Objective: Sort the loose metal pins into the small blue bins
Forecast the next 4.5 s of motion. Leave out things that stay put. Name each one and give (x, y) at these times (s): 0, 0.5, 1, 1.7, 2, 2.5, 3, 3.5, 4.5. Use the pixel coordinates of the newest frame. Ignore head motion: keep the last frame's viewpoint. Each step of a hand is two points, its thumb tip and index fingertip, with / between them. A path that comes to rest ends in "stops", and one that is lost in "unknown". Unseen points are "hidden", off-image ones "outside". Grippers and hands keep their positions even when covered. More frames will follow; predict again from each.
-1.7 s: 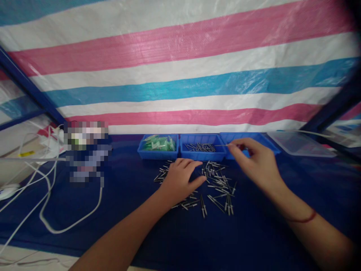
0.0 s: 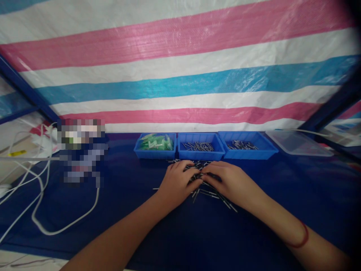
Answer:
pile of loose metal pins: (201, 181) (202, 184) (201, 186) (201, 186) (201, 186) (196, 181) (196, 182) (197, 173) (199, 185)
left hand: (202, 181)/(201, 174) (201, 174)/(201, 166) (196, 165)/(196, 164) (197, 167)/(197, 164) (201, 171)/(200, 169) (186, 199)/(182, 174) (192, 217)/(186, 173) (190, 183)/(193, 166) (199, 177)/(199, 155)
right hand: (204, 176)/(201, 178) (206, 167)/(201, 165) (201, 168)/(199, 168) (204, 167)/(201, 164) (210, 162)/(207, 159) (231, 146)/(232, 147) (206, 209)/(200, 179) (204, 178)/(201, 180) (199, 175)/(193, 170)

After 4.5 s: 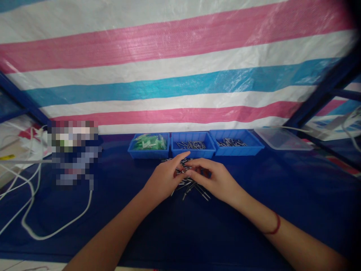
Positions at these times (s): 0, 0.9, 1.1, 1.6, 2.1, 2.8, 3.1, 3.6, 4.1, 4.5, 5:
left hand: (190, 174)/(190, 153) (187, 163)/(188, 163) (188, 163)/(189, 162) (186, 162)/(188, 160) (190, 166)/(193, 163) (190, 192)/(192, 175) (188, 177)/(188, 178) (188, 171)/(189, 172) (189, 164)/(187, 160) (189, 164)/(190, 161) (186, 162)/(188, 159)
right hand: (189, 172)/(185, 168) (189, 168)/(186, 168) (189, 168)/(185, 168) (192, 166)/(190, 164) (196, 165)/(196, 162) (216, 146)/(213, 140) (200, 163)/(196, 164) (192, 170)/(191, 174) (189, 169)/(190, 169) (188, 169)/(185, 172) (192, 166)/(191, 166)

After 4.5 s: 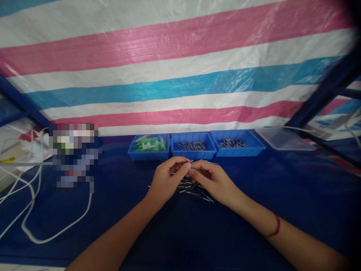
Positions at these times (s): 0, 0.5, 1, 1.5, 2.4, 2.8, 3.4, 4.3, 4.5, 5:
pile of loose metal pins: (190, 185) (190, 185) (190, 185) (190, 185) (189, 171) (189, 175) (198, 180) stops
metal pin: (190, 165) (190, 162) (209, 148) hidden hidden hidden hidden hidden hidden hidden
metal pin: hidden hidden hidden hidden hidden hidden (194, 162) (198, 152) (226, 134) hidden
metal pin: hidden hidden hidden hidden hidden hidden (162, 214) (162, 214) (162, 214) (167, 201)
left hand: (189, 166)/(190, 163) (187, 164)/(189, 161) (191, 176)/(191, 167) (175, 203)/(169, 173) (183, 172)/(183, 173) (184, 163)/(186, 164) (195, 166)/(195, 168) (188, 163)/(186, 154) (178, 162)/(175, 160) (165, 200)/(167, 204)
right hand: (188, 172)/(185, 174) (192, 168)/(191, 168) (213, 153)/(210, 150) (204, 180)/(205, 165) (198, 175)/(195, 172) (196, 172)/(193, 166) (197, 164)/(195, 165) (207, 156)/(203, 157) (230, 138)/(230, 137) (201, 163)/(200, 163)

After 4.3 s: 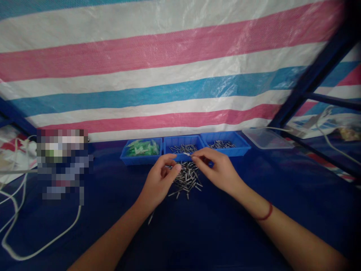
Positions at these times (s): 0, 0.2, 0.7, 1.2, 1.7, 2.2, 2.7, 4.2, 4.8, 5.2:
metal pin: (188, 155) (214, 137) hidden hidden hidden hidden hidden hidden hidden hidden
metal pin: (151, 218) (151, 218) (160, 205) (187, 168) (184, 170) (182, 170) (179, 169) (181, 167) (185, 168) (182, 168)
left hand: (179, 166)/(177, 158) (168, 166)/(167, 164) (159, 204)/(160, 208) (185, 167)/(187, 176) (185, 172)/(189, 172) (184, 174)/(183, 172) (182, 172)/(180, 170) (177, 169)/(178, 169) (182, 174)/(183, 173) (179, 172)/(180, 170)
right hand: (197, 158)/(194, 159) (218, 141)/(218, 140) (192, 166)/(192, 166) (188, 168)/(183, 167) (186, 170)/(182, 171) (186, 170)/(183, 169) (184, 172)/(181, 174) (187, 169)/(185, 169) stops

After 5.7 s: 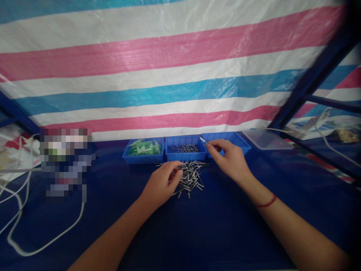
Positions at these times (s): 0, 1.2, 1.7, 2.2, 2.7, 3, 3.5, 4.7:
metal pin: hidden hidden hidden hidden hidden (184, 169) (185, 168) (185, 161)
left hand: (181, 172)/(182, 165) (169, 172)/(165, 167) (162, 172)/(163, 170) (167, 169)/(168, 166) (170, 168)/(171, 168) (182, 172)/(184, 169) (183, 174)/(185, 171) (179, 170)/(179, 164)
right hand: (209, 146)/(206, 148) (202, 167)/(202, 170) (201, 170)/(200, 173) (196, 171)/(193, 174) (193, 169)/(188, 169) (189, 171)/(183, 174) (186, 169)/(186, 169) (191, 163)/(188, 164)

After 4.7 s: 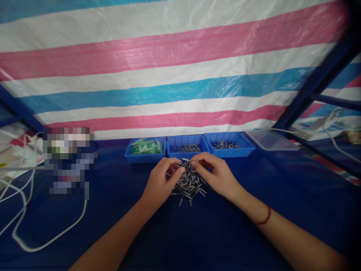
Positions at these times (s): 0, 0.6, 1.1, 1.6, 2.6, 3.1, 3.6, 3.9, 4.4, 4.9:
left hand: (182, 170)/(181, 164) (166, 167)/(167, 163) (169, 169)/(168, 170) (182, 170)/(184, 167) (185, 172)/(187, 171) (184, 170)/(184, 167) (163, 165)/(163, 166) (167, 168)/(167, 170) (179, 167)/(180, 169) (185, 173)/(186, 173)
right hand: (194, 163)/(191, 164) (209, 151)/(207, 151) (192, 170)/(189, 171) (187, 170)/(186, 172) (190, 169)/(188, 170) (188, 170)/(187, 171) (221, 141)/(223, 138) (207, 151)/(206, 148) (189, 169)/(187, 168) (190, 169)/(188, 169)

